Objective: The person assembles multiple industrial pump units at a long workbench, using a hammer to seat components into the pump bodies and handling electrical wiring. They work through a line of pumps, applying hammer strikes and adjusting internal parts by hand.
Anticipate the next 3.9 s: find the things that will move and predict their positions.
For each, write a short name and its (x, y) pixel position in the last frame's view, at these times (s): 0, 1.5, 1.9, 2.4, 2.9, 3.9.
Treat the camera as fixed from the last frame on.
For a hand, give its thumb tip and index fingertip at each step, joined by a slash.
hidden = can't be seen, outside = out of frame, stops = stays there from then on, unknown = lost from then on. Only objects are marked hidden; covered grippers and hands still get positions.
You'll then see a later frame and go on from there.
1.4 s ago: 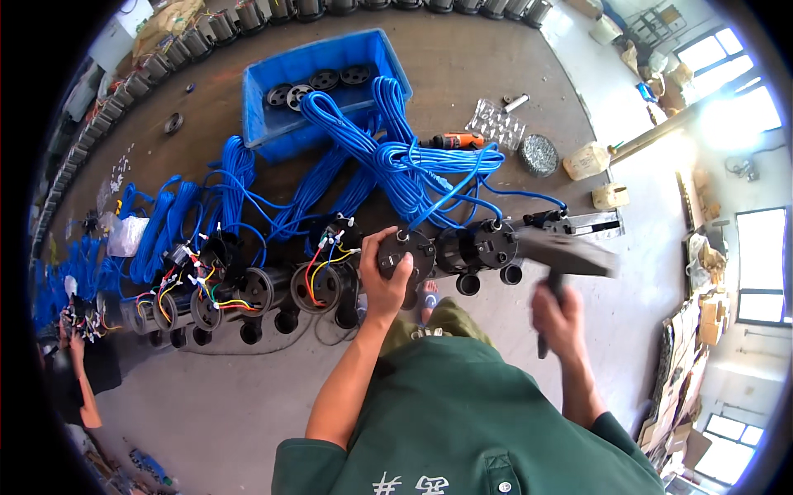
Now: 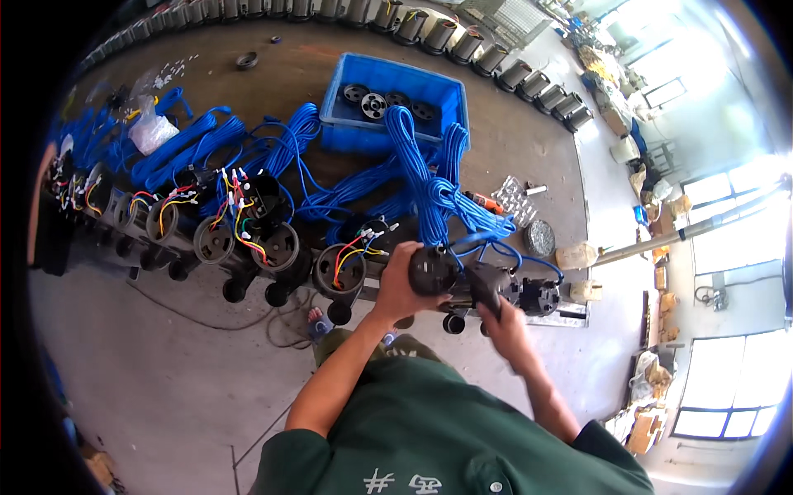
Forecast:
steel hammer with dark handle: (486, 292) (480, 290) (481, 338) (474, 338) (471, 361) (454, 366)
black capped pump with blue cord: (432, 272) (428, 278) (397, 296) (390, 299) (384, 300) (401, 296)
left hand: (444, 296)/(422, 247) (437, 305)/(420, 252) (410, 329)/(395, 322) (399, 330)/(390, 312) (394, 333)/(385, 312) (407, 332)/(398, 314)
right hand: (486, 307)/(491, 316) (469, 321)/(468, 331) (472, 357)/(468, 376) (469, 352)/(460, 373) (456, 370)/(451, 388) (446, 375)/(456, 371)

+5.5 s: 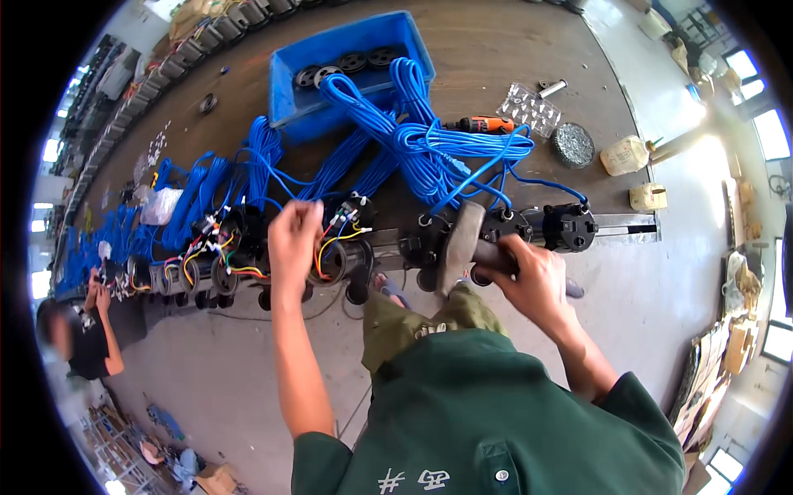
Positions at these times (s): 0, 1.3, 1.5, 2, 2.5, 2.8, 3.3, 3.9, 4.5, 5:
steel hammer with dark handle: (478, 251) (507, 226) stops
black pump cap with blue cord: (351, 214) (309, 247) (352, 257) (319, 242) (330, 200) (321, 215) (351, 236) (350, 236) (333, 253) (336, 257)
cylindrical metal pump body: (338, 262) (338, 262) (338, 262) (338, 262) (338, 262) (338, 262) (338, 262) (338, 262) (338, 262) (337, 281)
left hand: (331, 217)/(328, 227) (280, 272)/(267, 242) (317, 277)/(312, 250) (302, 256)/(289, 225) (312, 231)/(319, 229) (332, 256)/(342, 251) (347, 264)/(329, 251) (347, 266)/(334, 252) (319, 257)/(315, 232) (324, 272)/(315, 236)
right hand: (485, 277)/(502, 251) (284, 185)/(294, 198) (284, 191)/(304, 218) (308, 104)/(317, 82) (305, 158)/(293, 183) (290, 178)/(288, 204) (329, 198)/(328, 216) (341, 193)/(348, 207) (313, 237)/(316, 227) (467, 216)/(465, 205)

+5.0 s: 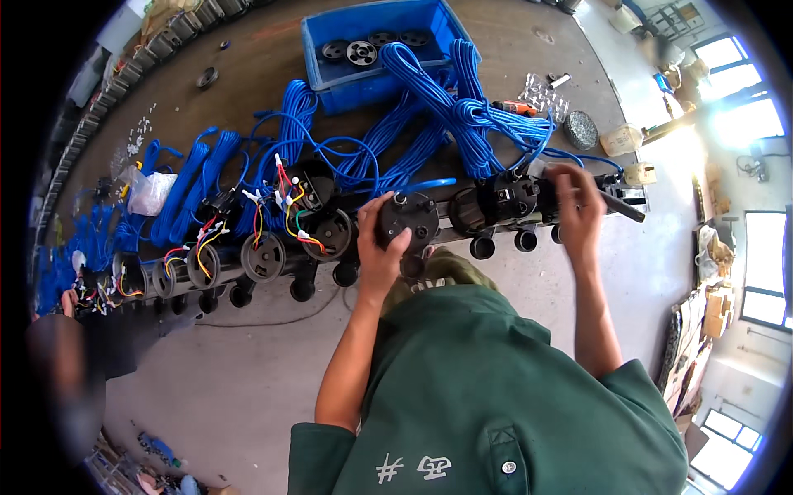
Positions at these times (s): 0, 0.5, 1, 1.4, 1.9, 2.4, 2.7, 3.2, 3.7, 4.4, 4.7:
steel hammer with dark handle: (597, 196) (548, 173) (560, 174) (566, 206) (597, 256) (490, 253) (473, 192) (425, 156) (477, 256) (517, 210) (500, 203)
left hand: (406, 233)/(392, 196) (409, 228)/(389, 202) (400, 243)/(387, 201) (397, 241)/(388, 201) (402, 243)/(388, 203) (397, 243)/(392, 203) (394, 245)/(389, 206) (399, 244)/(388, 203) (409, 229)/(392, 203) (423, 222)/(403, 193) (423, 217)/(403, 189)
right hand: (561, 176)/(555, 169) (572, 188)/(585, 178) (581, 196)/(590, 206) (588, 228)/(598, 239) (633, 268)/(641, 257) (495, 292)/(516, 296) (473, 237)/(481, 238) (443, 193)/(465, 189) (485, 290)/(502, 293) (502, 234)/(505, 245) (495, 229)/(501, 239)

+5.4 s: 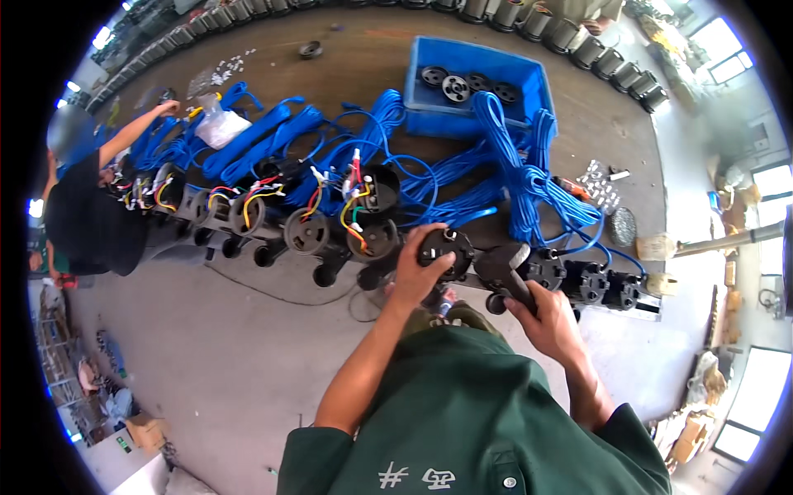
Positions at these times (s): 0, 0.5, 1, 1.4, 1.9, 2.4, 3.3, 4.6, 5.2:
steel hammer with dark handle: (508, 275) (476, 256) (509, 261) (506, 251) (545, 301) (561, 322) (483, 321) (515, 353) (525, 317)
black pump cap with blue cord: (445, 254) (421, 255) (423, 254) (430, 252) (474, 241) (450, 265) (438, 260) (462, 258) (459, 254)
cylindrical metal pump body: (431, 277) hidden hidden hidden (462, 254) (439, 265) (432, 260) (453, 266) (434, 268)
left hand: (453, 259)/(442, 226) (463, 283)/(439, 231) (466, 287)/(445, 230) (464, 288)/(447, 232) (450, 295)/(422, 252) (442, 304)/(436, 295) (435, 304)/(430, 299) (453, 299)/(444, 284) (453, 288)/(427, 281)
right hand: (507, 303)/(526, 306) (481, 291)/(498, 293) (499, 296)/(500, 290) (504, 284)/(512, 293) (530, 322)/(526, 337) (544, 324)/(523, 345) (474, 336)/(476, 362) (502, 360)/(506, 362) (514, 341)/(517, 327)

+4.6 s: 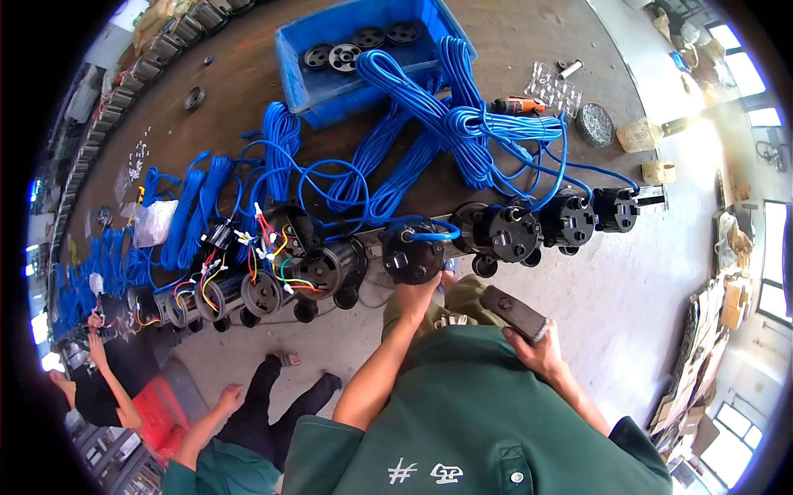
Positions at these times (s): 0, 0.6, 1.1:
steel hammer with dark handle: (517, 317) (513, 275) hidden
black pump cap with blue cord: (413, 252) (408, 249) (396, 225)
cylindrical metal pump body: (413, 257) (393, 268) (408, 263)
left hand: (438, 271)/(424, 259) (433, 262)/(407, 262) (422, 336)/(423, 341)
right hand: (504, 330)/(510, 329) (511, 304)/(510, 285) (485, 277)/(490, 272)

